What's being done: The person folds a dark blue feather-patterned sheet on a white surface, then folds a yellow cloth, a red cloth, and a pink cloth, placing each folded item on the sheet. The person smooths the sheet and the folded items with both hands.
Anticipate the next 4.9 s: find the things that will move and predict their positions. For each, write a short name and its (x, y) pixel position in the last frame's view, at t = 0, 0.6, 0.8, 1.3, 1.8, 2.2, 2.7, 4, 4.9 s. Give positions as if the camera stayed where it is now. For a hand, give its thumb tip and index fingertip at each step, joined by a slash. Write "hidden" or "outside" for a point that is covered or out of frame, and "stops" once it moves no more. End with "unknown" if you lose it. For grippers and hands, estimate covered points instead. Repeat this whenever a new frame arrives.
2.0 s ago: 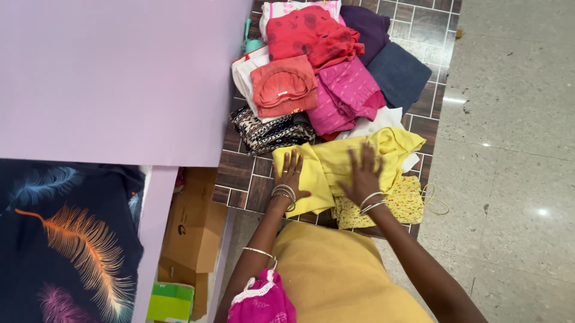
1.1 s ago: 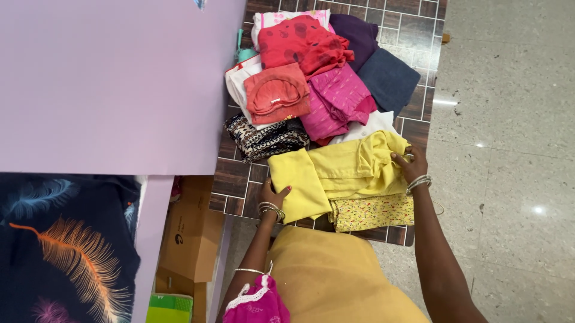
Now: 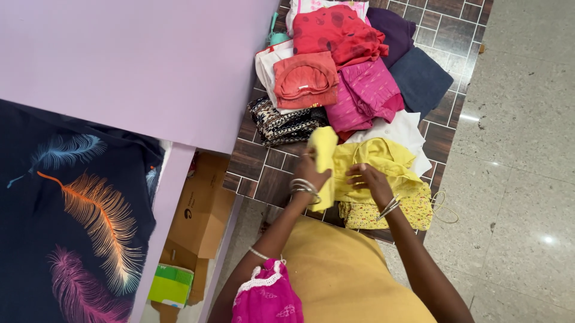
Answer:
plain yellow garment: (358, 167) (366, 168) (368, 168) (366, 170) (362, 171) (343, 172) (330, 175) (334, 182) (324, 162)
left hand: (330, 171)/(310, 149) (340, 166)/(338, 156) (354, 177)/(353, 154) (348, 177)/(337, 146) (334, 173)/(327, 168) (308, 168)/(304, 163) (312, 166)/(302, 148) (316, 168)/(298, 153) (298, 166)/(299, 153)
right hand: (363, 164)/(351, 168) (370, 173)/(385, 157) (367, 169)/(378, 148) (368, 169)/(374, 150) (404, 147)/(403, 146) (377, 173)/(376, 148) (358, 174)/(364, 159) (353, 177)/(367, 170) (344, 160)/(342, 146)

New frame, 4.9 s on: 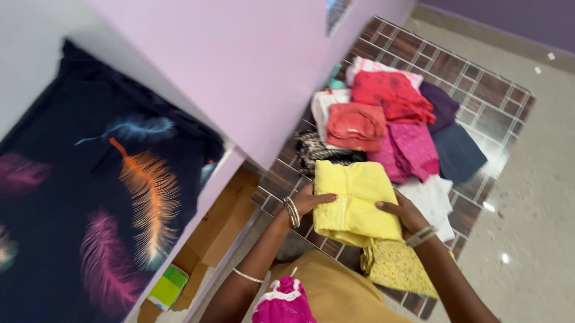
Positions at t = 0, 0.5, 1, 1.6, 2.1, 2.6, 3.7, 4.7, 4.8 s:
plain yellow garment: (357, 201) (294, 177) (131, 204) outside outside outside outside outside outside
left hand: (334, 197)/(335, 186) (230, 203)/(235, 172) (10, 269)/(38, 231) outside outside outside outside outside outside
right hand: (378, 204)/(376, 191) (313, 174)/(306, 159) (103, 204)/(115, 182) outside outside outside outside stops

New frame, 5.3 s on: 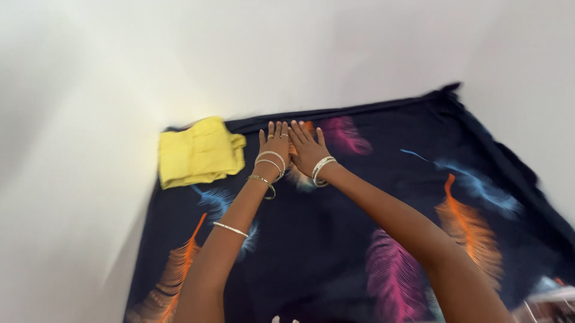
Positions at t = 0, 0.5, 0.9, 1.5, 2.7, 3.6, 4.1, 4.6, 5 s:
left hand: (287, 153)/(283, 122) (395, 192)/(401, 162) (477, 236)/(482, 205) outside outside outside outside outside outside
right hand: (290, 155)/(289, 127) (397, 195)/(409, 168) (478, 248)/(492, 215) outside outside outside outside outside outside

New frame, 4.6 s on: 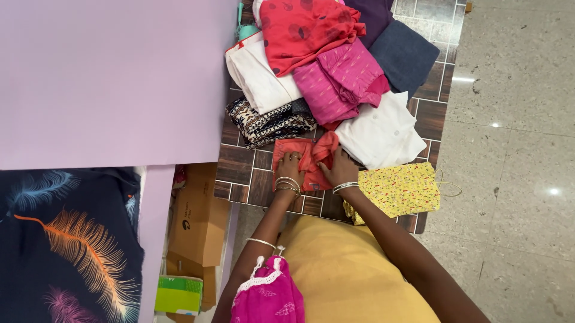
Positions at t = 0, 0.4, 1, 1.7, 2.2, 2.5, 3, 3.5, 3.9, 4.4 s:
coral red printed t-shirt: (307, 162) (319, 166) (326, 164) (326, 166) (324, 165) (324, 166) (325, 167) (304, 172) (299, 171) (318, 169)
left hand: (304, 173)/(299, 157) (269, 169)/(267, 158) (312, 178)/(305, 151) (310, 181)/(302, 152) (306, 180)/(300, 154) (278, 168)/(252, 154) (274, 171)/(262, 165) (271, 169)/(260, 159) stops
right hand: (318, 164)/(336, 150) (353, 162)/(364, 160) (313, 173)/(319, 147) (324, 174)/(333, 147) (361, 159)/(386, 138) (364, 157)/(385, 150) (367, 162)/(377, 158) (326, 166)/(332, 157) (306, 167)/(313, 157) (368, 159)/(369, 155)

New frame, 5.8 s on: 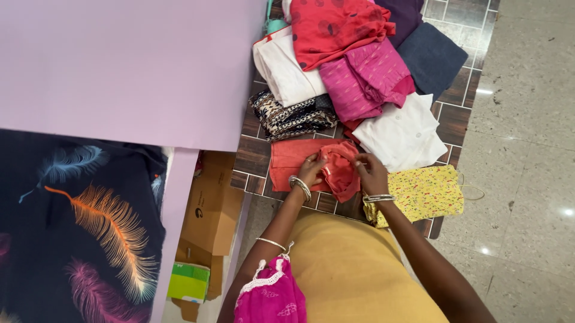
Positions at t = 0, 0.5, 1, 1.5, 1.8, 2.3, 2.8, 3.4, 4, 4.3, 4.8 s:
coral red printed t-shirt: (318, 167) (316, 165) (315, 167) (316, 167) (315, 166) (294, 168) (302, 170) (304, 168) (272, 167) (163, 219) outside
left hand: (324, 157)/(319, 155) (329, 147)/(327, 138) (332, 177)/(328, 169) (287, 167)/(269, 157) (287, 173)/(275, 166) (280, 163)/(276, 165) (292, 172)/(293, 155) (298, 167)/(285, 162) (246, 161)/(243, 148) (135, 213)/(139, 192) outside
right hand: (356, 162)/(356, 157) (344, 183)/(351, 171) (338, 175)/(334, 155) (347, 174)/(362, 160) (337, 170)/(345, 161) (300, 171)/(303, 161) (326, 158)/(338, 144) (312, 162)/(323, 145) (289, 149)/(287, 147) (169, 195)/(175, 183) outside/(7, 290)

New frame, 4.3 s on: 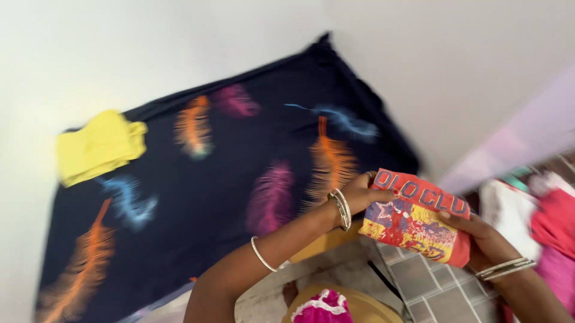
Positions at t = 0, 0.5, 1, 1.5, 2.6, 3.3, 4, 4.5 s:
coral red printed t-shirt: (416, 218) (232, 145) (155, 120) (156, 123) (151, 123) (151, 123) hidden hidden
left hand: (397, 195)/(391, 183) (214, 139)/(215, 132) (136, 118)/(130, 114) (162, 127)/(152, 113) (179, 124)/(170, 103) (301, 153)/(296, 124) (410, 233)/(412, 190) (511, 279)/(536, 250)
right hand: (444, 213)/(427, 206) (247, 133)/(249, 138) (171, 110)/(182, 103) (163, 128)/(158, 114) (184, 129)/(174, 111) (299, 163)/(296, 133) (419, 231)/(418, 201) (525, 286)/(544, 264)

